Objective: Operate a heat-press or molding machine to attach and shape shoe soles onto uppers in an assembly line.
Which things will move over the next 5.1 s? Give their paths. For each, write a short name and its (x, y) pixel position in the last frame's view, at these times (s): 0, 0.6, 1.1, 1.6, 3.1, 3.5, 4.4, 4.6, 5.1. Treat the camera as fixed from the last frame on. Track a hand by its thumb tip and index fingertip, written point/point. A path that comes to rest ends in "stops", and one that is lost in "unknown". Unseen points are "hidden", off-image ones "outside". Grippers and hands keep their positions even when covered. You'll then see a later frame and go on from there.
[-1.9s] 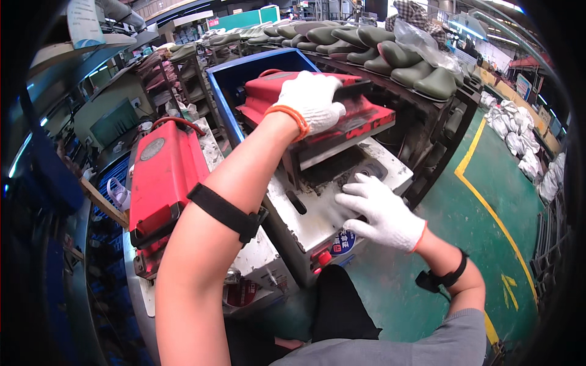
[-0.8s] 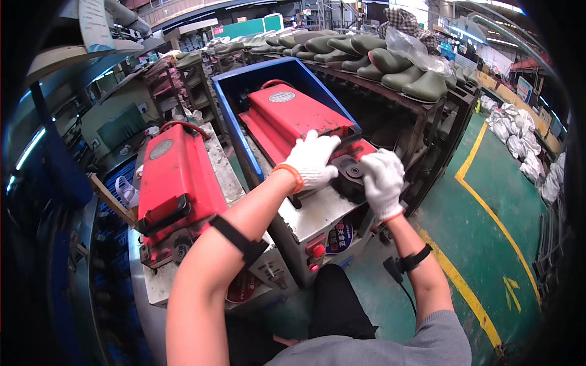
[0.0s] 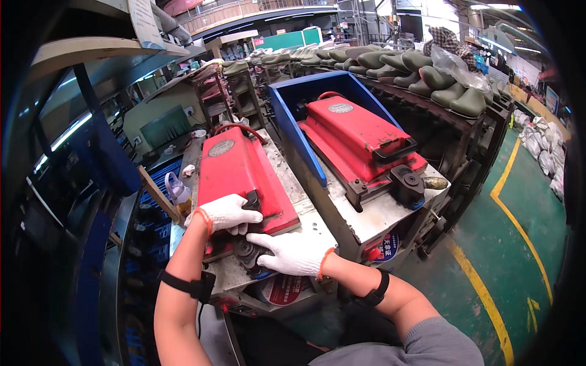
right hand: (262, 259)/(254, 236) (264, 258)/(258, 234) (264, 258)/(258, 236) (264, 256)/(259, 235) (264, 255)/(259, 234) (263, 256)/(259, 235) (270, 255)/(256, 245) (272, 254)/(258, 246) (261, 270)/(250, 260)

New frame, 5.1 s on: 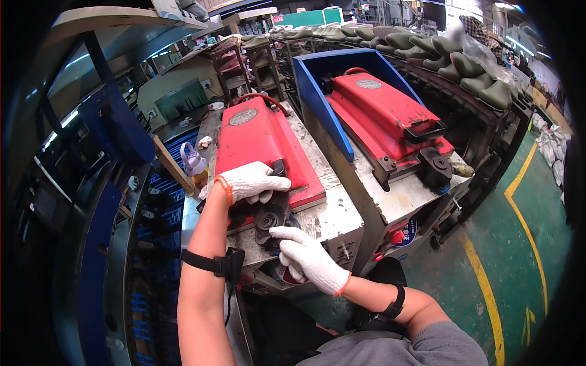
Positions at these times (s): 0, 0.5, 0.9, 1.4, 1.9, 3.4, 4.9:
red press lid with black handle: (261, 153) (259, 156) (243, 131) (222, 76) (227, 79) stops
cam lock lever with gold handle: (277, 233) (263, 242) (267, 253) stops
black shoe on green last: hidden hidden hidden (254, 152) (241, 185) (142, 311) (142, 311)
left hand: (289, 185)/(272, 196) (275, 186)/(266, 173) (228, 114)/(229, 93) (216, 92)/(196, 60) (212, 199)/(222, 191) (197, 302)/(178, 292) (219, 319)/(191, 300)
right hand: (282, 247)/(270, 236) (253, 267)/(247, 242) (282, 211)/(273, 199) (240, 187)/(248, 146) (267, 151)/(256, 153) (248, 235)/(236, 228) (244, 237)/(233, 229)

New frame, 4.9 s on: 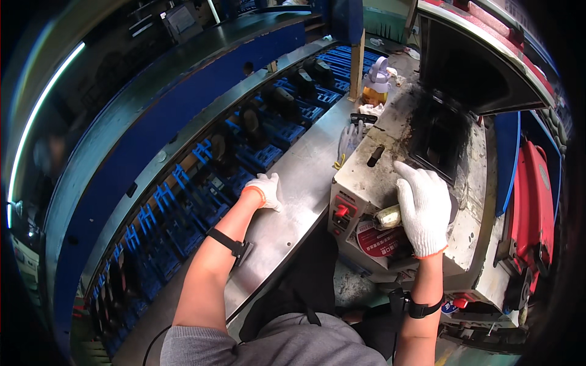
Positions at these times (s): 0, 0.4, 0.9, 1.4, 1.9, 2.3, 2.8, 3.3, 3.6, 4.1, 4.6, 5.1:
red press lid with black handle: (485, 53) (485, 53) (485, 53) (485, 53) (485, 53) (485, 53) (485, 53) (483, 58) (481, 62) (452, 128) (445, 132) (455, 134)
cam lock lever with gold handle: (394, 216) (394, 216) (394, 216) (394, 216) (394, 216) (394, 216) (394, 216) (394, 216) (394, 216) (394, 216) (424, 204) (482, 218)
black shoe on green last: hidden hidden hidden hidden (153, 222) (181, 221) (422, 151) (443, 127) (440, 123) hidden hidden hidden
left hand: (279, 211)/(272, 175) (278, 210)/(272, 175) (251, 194)/(242, 172) (150, 208)/(132, 204) (148, 215)/(141, 223) (161, 224)/(176, 216) (394, 137)/(401, 124) (480, 22)/outside unknown
right hand: (402, 182)/(401, 167) (402, 181)/(401, 166) (402, 183)/(400, 168) (406, 183)/(403, 167) (405, 183)/(402, 167) (375, 195)/(375, 170) (453, 138)/(425, 137) (423, 123)/(442, 113) (421, 125)/(441, 117) (428, 239)/(419, 233) (404, 211)/(384, 194) (470, 253)/(468, 239)

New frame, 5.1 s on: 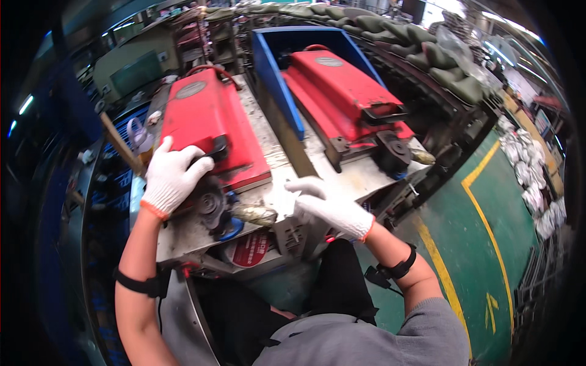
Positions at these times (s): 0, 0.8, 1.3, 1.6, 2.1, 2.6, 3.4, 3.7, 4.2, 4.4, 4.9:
red press lid with black handle (blue-guarded press): (343, 94) (343, 94) (350, 93) (367, 63) (385, 30) (377, 27) (299, 48) stops
black shoe on green last: hidden hidden hidden hidden (348, 110) (356, 103) (182, 241) (133, 307) (113, 315) (110, 298) hidden
left hand: (207, 164)/(200, 159) (354, 166)/(356, 142) (351, 164)/(368, 134) (368, 96)/(379, 65) (370, 44)/(381, 16) (366, 54)/(378, 19) (197, 300)/(203, 241) (132, 313)/(131, 307) (111, 313)/(105, 316) (111, 296)/(91, 298) (115, 264)/(102, 274)
right hand: (300, 197)/(290, 188) (412, 146)/(413, 147) (391, 183)/(405, 159) (396, 169)/(403, 148) (347, 124)/(352, 94) (363, 81)/(361, 91) (271, 268)/(245, 221) (236, 218)/(212, 199) (247, 198)/(229, 180) (253, 195)/(237, 177) (246, 203)/(230, 186)

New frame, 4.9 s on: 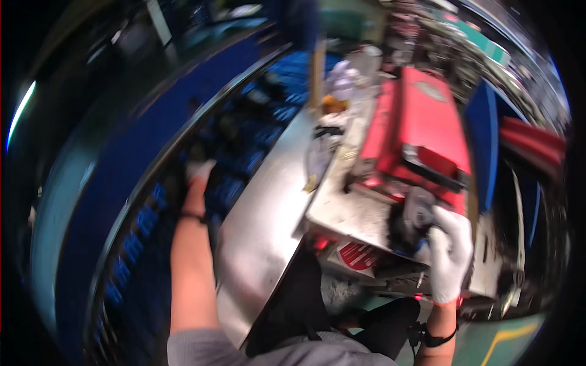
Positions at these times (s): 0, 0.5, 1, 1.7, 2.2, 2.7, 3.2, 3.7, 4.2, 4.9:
red press lid with black handle (blue-guarded press): (531, 145) (531, 145) (531, 145) (555, 166) (556, 178) (519, 196) (517, 197) (515, 193) stops
cam lock lever with gold handle (blue-guarded press): (511, 291) (511, 291) (511, 291) (511, 291) (511, 291) (511, 291) (517, 280) (521, 287) stops
black shoe on green last: hidden (213, 190) (481, 222) (504, 191) (504, 206) hidden hidden hidden hidden hidden
left hand: (213, 162)/(191, 158) (193, 196)/(204, 191) (432, 303)/(440, 235) unknown
right hand: (435, 234)/(438, 213) (422, 227)/(426, 210) (478, 306)/(492, 224) (504, 196)/(513, 183) (502, 207)/(510, 195) (489, 295)/(501, 280) (518, 293)/(525, 284) (522, 240)/(526, 231) (524, 239)/(526, 233) (527, 237)/(527, 233)

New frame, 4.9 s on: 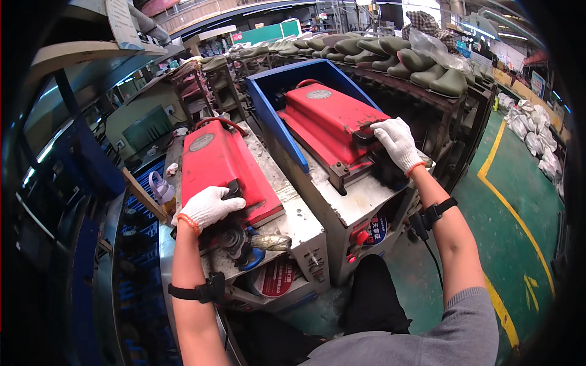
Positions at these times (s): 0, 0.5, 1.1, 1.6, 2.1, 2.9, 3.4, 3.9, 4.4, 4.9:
red press lid with black handle: (223, 169) (223, 169) (223, 169) (223, 169) (223, 169) (223, 169) (219, 176) (211, 172) (187, 127) (181, 130)
cam lock lever with gold handle: (252, 242) (252, 242) (252, 242) (252, 242) (252, 242) (252, 242) (232, 254) (223, 261) stops
black shoe on green last: hidden hidden hidden hidden hidden hidden hidden hidden (220, 177) (206, 208)
left hand: (244, 203)/(232, 210) (243, 204)/(231, 208) (244, 204)/(230, 202) (246, 203)/(231, 202) (247, 203)/(231, 202) (245, 203)/(231, 201) (245, 203)/(237, 204) (212, 171)/(201, 162) (175, 142)/(158, 110) (165, 241)/(191, 227)
right hand: (377, 132)/(375, 130) (379, 132)/(376, 131) (379, 132)/(376, 130) (379, 133)/(375, 131) (378, 132)/(376, 130) (315, 181)/(309, 169) (238, 287)/(222, 274) (235, 257)/(221, 247) (213, 210)/(204, 181) (215, 188)/(211, 187)

